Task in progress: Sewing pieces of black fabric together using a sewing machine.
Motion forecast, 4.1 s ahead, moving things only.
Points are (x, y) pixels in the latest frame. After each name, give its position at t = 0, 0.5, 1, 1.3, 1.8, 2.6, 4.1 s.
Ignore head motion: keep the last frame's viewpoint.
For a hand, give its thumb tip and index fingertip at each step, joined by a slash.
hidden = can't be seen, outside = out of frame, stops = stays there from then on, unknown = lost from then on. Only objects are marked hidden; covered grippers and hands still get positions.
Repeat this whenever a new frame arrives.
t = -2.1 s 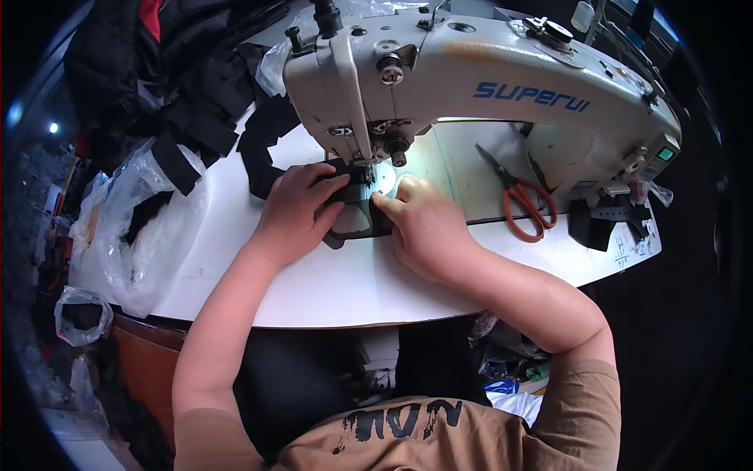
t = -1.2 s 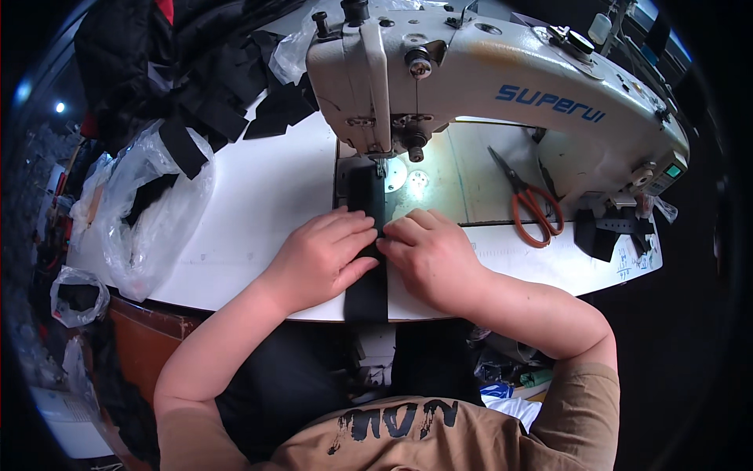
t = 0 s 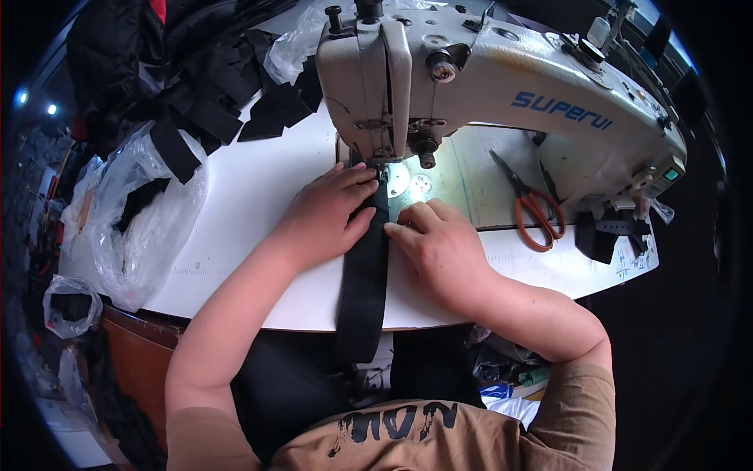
long black fabric strip: (366, 261) (367, 261) (422, 190) (431, 170) (448, 189) (429, 183) hidden
left hand: (368, 212)/(372, 185) (365, 200)/(367, 177) (359, 222)/(370, 207) (356, 215)/(364, 184) (351, 198)/(357, 174) (302, 66)/(308, 61) (80, 336)/(84, 345)
right hand: (411, 248)/(391, 228) (415, 244)/(396, 227) (461, 203)/(439, 192) (451, 210)/(429, 202) (408, 276)/(397, 269) (410, 287)/(404, 284) (413, 266)/(400, 266)

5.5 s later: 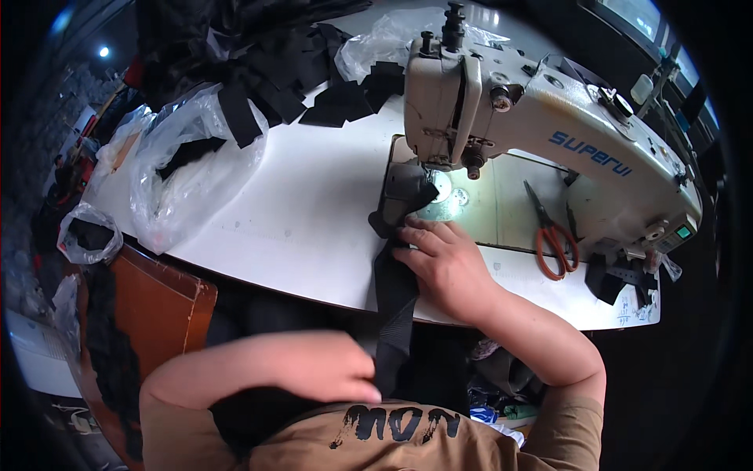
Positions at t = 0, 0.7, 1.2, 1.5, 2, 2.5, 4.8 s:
long black fabric strip: (395, 283) (412, 254) (396, 266) (397, 273) (394, 262) (394, 261) (396, 255)
small black fabric rectangle: hidden (326, 176) (314, 267) (411, 209) (412, 215) (412, 215) (413, 205)
left hand: (376, 387)/(357, 378) (333, 214)/(319, 177) (297, 269)/(320, 247) (382, 223)/(404, 210) (382, 231)/(405, 220) (383, 230)/(404, 219) (387, 220)/(403, 210)
right hand: (419, 270)/(400, 251) (425, 275)/(419, 260) (416, 289)/(409, 260) (411, 276)/(409, 256) (411, 267)/(402, 241) (411, 271)/(401, 241) (416, 279)/(403, 245)

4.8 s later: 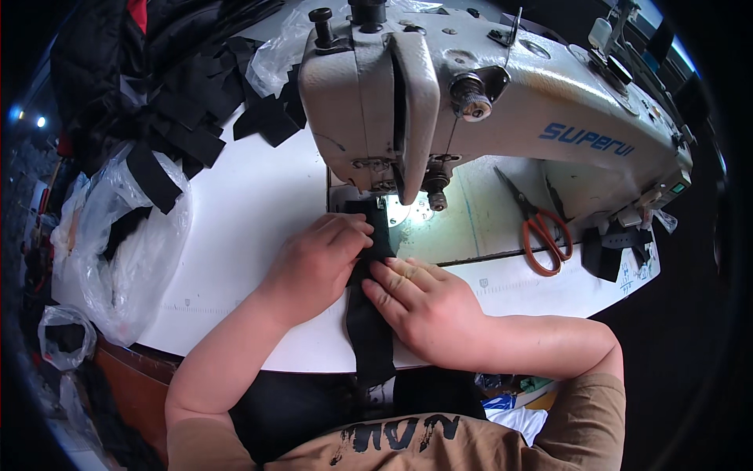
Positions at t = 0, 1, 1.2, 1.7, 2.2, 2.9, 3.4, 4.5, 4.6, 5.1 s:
long black fabric strip: (366, 294) (361, 283) (361, 283) (361, 284) (372, 248) (369, 247) (365, 220) (363, 224) stops
small black fabric rectangle: (372, 231) (370, 220) (371, 214) (366, 204) hidden hidden hidden hidden hidden hidden
small black fabric rectangle: hidden hidden hidden hidden hidden hidden hidden (123, 239) (126, 246) (101, 263)
small black fabric rectangle: hidden hidden hidden hidden hidden hidden hidden (146, 248) (143, 259) (148, 274)
small black fabric rectangle: hidden hidden hidden hidden hidden hidden hidden (162, 283) (153, 285) (158, 307)
left hand: (347, 255)/(362, 241) (343, 235)/(363, 216) (338, 234)/(360, 211) (353, 245)/(366, 233) (354, 310)/(359, 285) (357, 294)/(346, 292) (277, 253)/(263, 253) (161, 283)/(151, 260) (152, 281)/(137, 254) (98, 269)/(88, 249)
right hand: (395, 313)/(371, 281) (396, 316)/(369, 281) (396, 315)/(370, 281) (396, 313)/(371, 283) (393, 311)/(376, 290) (388, 299)/(398, 293) (421, 308)/(407, 302) (416, 307)/(399, 305) stops

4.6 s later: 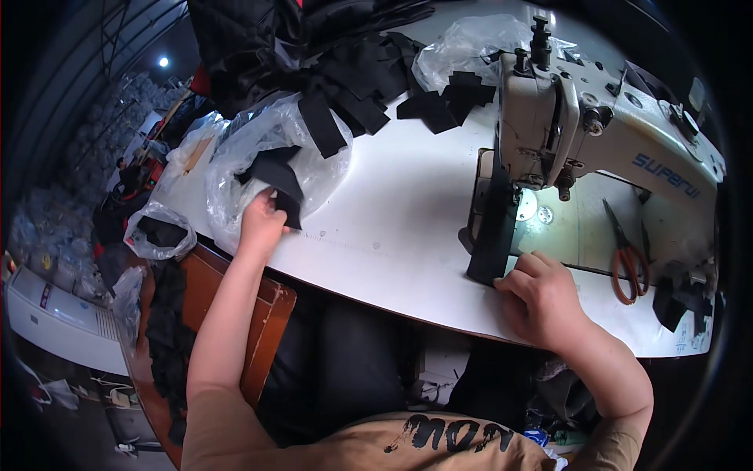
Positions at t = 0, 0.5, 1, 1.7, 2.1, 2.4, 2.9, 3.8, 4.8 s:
small black fabric rectangle: (271, 174) (234, 182) (478, 249) (486, 253) (483, 256) (484, 256) (492, 259) (496, 262) (497, 266)
small black fabric rectangle: (289, 212) (286, 232) stops
left hand: (285, 211)/(278, 185) (230, 186)/(225, 166) (466, 236)/(487, 211) (487, 242)/(496, 222) (457, 250)/(480, 226) (472, 274)/(481, 228) (483, 259)/(496, 237) (484, 273)/(504, 246) (484, 288)/(505, 256)
right hand: (517, 297)/(506, 288) (517, 300)/(505, 291) (509, 299)/(500, 288) (502, 306)/(503, 295) (500, 307)/(499, 291) (501, 309)/(499, 292) (504, 309)/(508, 301) (501, 309)/(505, 296) (511, 312)/(503, 296)

